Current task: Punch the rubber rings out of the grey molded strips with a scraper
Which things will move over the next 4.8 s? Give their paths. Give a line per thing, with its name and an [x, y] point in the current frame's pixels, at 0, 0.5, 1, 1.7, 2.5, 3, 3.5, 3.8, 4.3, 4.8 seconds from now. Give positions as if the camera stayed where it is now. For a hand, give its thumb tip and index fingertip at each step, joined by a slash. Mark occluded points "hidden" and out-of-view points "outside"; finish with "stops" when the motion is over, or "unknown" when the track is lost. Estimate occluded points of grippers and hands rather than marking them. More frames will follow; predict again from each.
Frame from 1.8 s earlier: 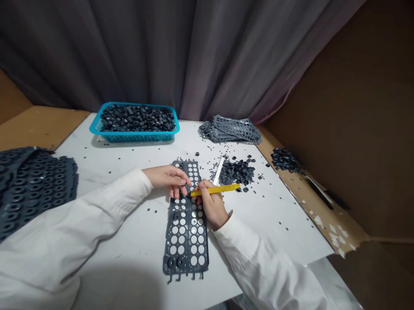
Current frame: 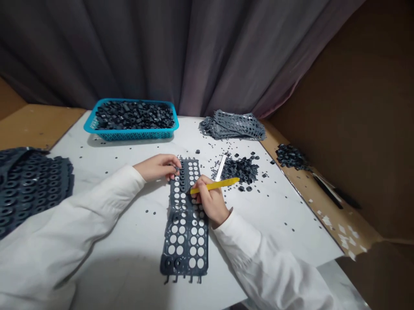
yellow scraper: [215, 185] [211, 185] [214, 175] [208, 178] [211, 177] [207, 180] [211, 175] [209, 175] [206, 177] [207, 164]
handful of black rubber rings: [173, 166] [174, 166] [174, 166] hidden hidden [162, 119] hidden hidden hidden hidden
left hand: [177, 169]/[180, 169] [184, 190]/[186, 191] [179, 169]/[179, 168] [186, 182]/[184, 187] [155, 181]/[155, 180] [167, 125]/[166, 121] [178, 154]/[178, 151] [181, 180]/[185, 179] [182, 178]/[179, 183] [184, 157]/[181, 160]
right hand: [198, 180]/[195, 189] [196, 180]/[193, 189] [198, 173]/[194, 182] [195, 174]/[194, 183] [197, 174]/[193, 183] [195, 175]/[192, 184] [198, 169]/[195, 176] [197, 170]/[193, 177] [195, 171]/[196, 181] [196, 162]/[194, 170]

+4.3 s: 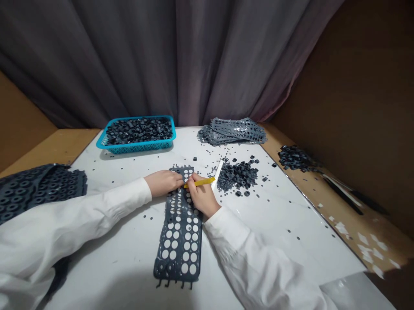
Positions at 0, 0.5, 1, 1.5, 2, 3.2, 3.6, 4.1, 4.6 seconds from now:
yellow scraper: [200, 183] [202, 171] [197, 172] [194, 175] [202, 169] stops
handful of black rubber rings: hidden [174, 169] [172, 176] [167, 167] [170, 169] [173, 177] [167, 170] [159, 161] [166, 166]
left hand: [179, 185]/[177, 190] [179, 165]/[177, 167] [178, 181]/[180, 179] [178, 168]/[177, 169] [177, 166]/[177, 168] [179, 180]/[183, 175] [181, 178]/[182, 180] [171, 160]/[171, 161] [178, 167]/[181, 165]
right hand: [190, 178]/[191, 187] [191, 169]/[189, 177] [187, 172]/[188, 180] [184, 174]/[186, 179] [190, 166]/[188, 172] [189, 169]/[187, 175] [188, 169]/[187, 176] [190, 166]/[188, 173] [189, 165]/[187, 171]

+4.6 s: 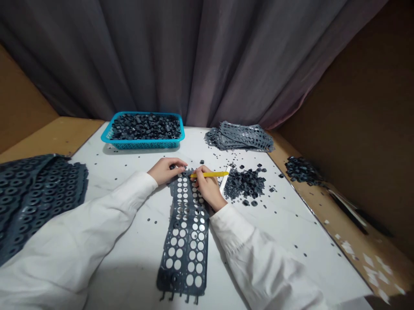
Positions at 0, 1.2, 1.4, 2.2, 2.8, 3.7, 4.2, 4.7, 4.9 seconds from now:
yellow scraper: [210, 175] [210, 175] [210, 175] [206, 176] [211, 178] [198, 183] [197, 182] [259, 79] [289, 60]
grey molded strip, mostly punched out: [186, 232] [187, 231] [187, 231] [186, 231] [186, 231] [186, 231] [188, 201] hidden [244, 86]
handful of black rubber rings: [173, 167] [178, 170] [179, 172] [173, 162] [169, 154] [162, 145] [173, 122] hidden hidden
left hand: [186, 169]/[188, 167] [181, 168]/[183, 164] [186, 176]/[188, 171] [184, 161]/[184, 164] [171, 146]/[175, 150] [175, 149]/[174, 145] [178, 124]/[180, 123] unknown
right hand: [198, 168]/[195, 175] [198, 169]/[195, 175] [198, 169]/[195, 175] [195, 171]/[193, 177] [199, 165]/[195, 164] [202, 174]/[199, 171] [203, 174]/[196, 170] [245, 55]/[264, 36] [282, 56]/[297, 43]

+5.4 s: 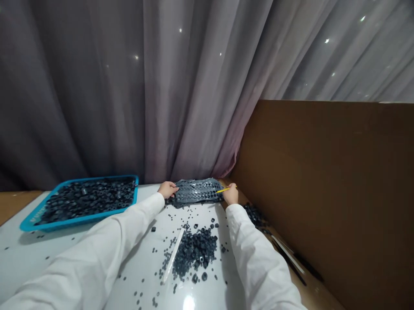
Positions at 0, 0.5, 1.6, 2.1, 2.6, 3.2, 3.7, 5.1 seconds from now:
yellow scraper: [224, 190] [220, 198] outside outside outside outside outside outside
grey molded strip with rings: hidden hidden outside outside outside [96, 304] outside outside
left hand: [179, 188]/[177, 188] [159, 196]/[157, 196] unknown
right hand: [225, 192]/[226, 187] [219, 196]/[222, 194] outside outside unknown

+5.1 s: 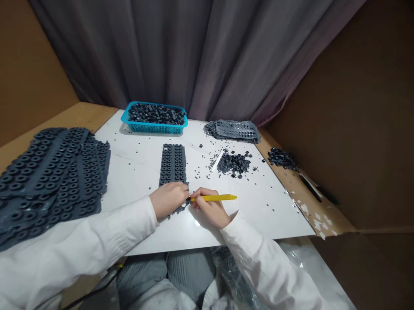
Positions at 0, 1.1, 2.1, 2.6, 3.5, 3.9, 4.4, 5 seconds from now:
yellow scraper: [213, 198] [215, 198] [215, 181] [215, 186] [213, 188] [216, 185] [213, 186] [212, 186]
left hand: [185, 197]/[184, 200] [184, 200]/[187, 198] [180, 182]/[182, 181] [178, 180]/[178, 184] [187, 192]/[185, 197] [181, 174]/[179, 174] [186, 174]/[180, 177] [185, 187]/[184, 191]
right hand: [197, 198]/[191, 199] [197, 198]/[191, 200] [197, 185]/[194, 188] [198, 188]/[194, 191] [195, 190]/[194, 196] [198, 186]/[194, 188] stops

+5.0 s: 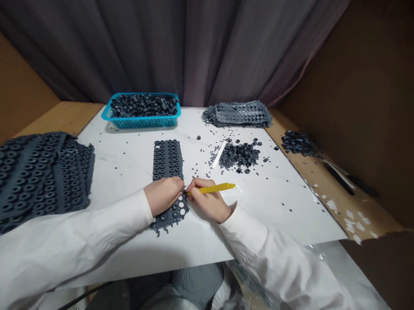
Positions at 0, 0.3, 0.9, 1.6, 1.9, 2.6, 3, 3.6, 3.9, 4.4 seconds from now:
yellow scraper: [212, 189] [210, 189] [212, 189] [210, 190] [215, 185] [218, 177] [213, 181] [211, 182] [213, 179] [211, 181]
handful of black rubber rings: hidden hidden hidden hidden [160, 177] [167, 185] [176, 186] hidden hidden hidden
left hand: [181, 190]/[180, 195] [180, 188]/[180, 194] [180, 193]/[181, 194] [180, 191]/[179, 196] [175, 178]/[171, 180] [164, 184]/[176, 178] [182, 188]/[183, 185] [181, 184]/[181, 188] stops
right hand: [192, 189]/[189, 196] [191, 189]/[190, 197] [191, 189]/[189, 195] [192, 190]/[193, 199] [194, 186]/[190, 191] [197, 179]/[192, 183] [193, 182]/[191, 189] [192, 182]/[192, 191] [193, 181]/[190, 188] [192, 181]/[194, 190]

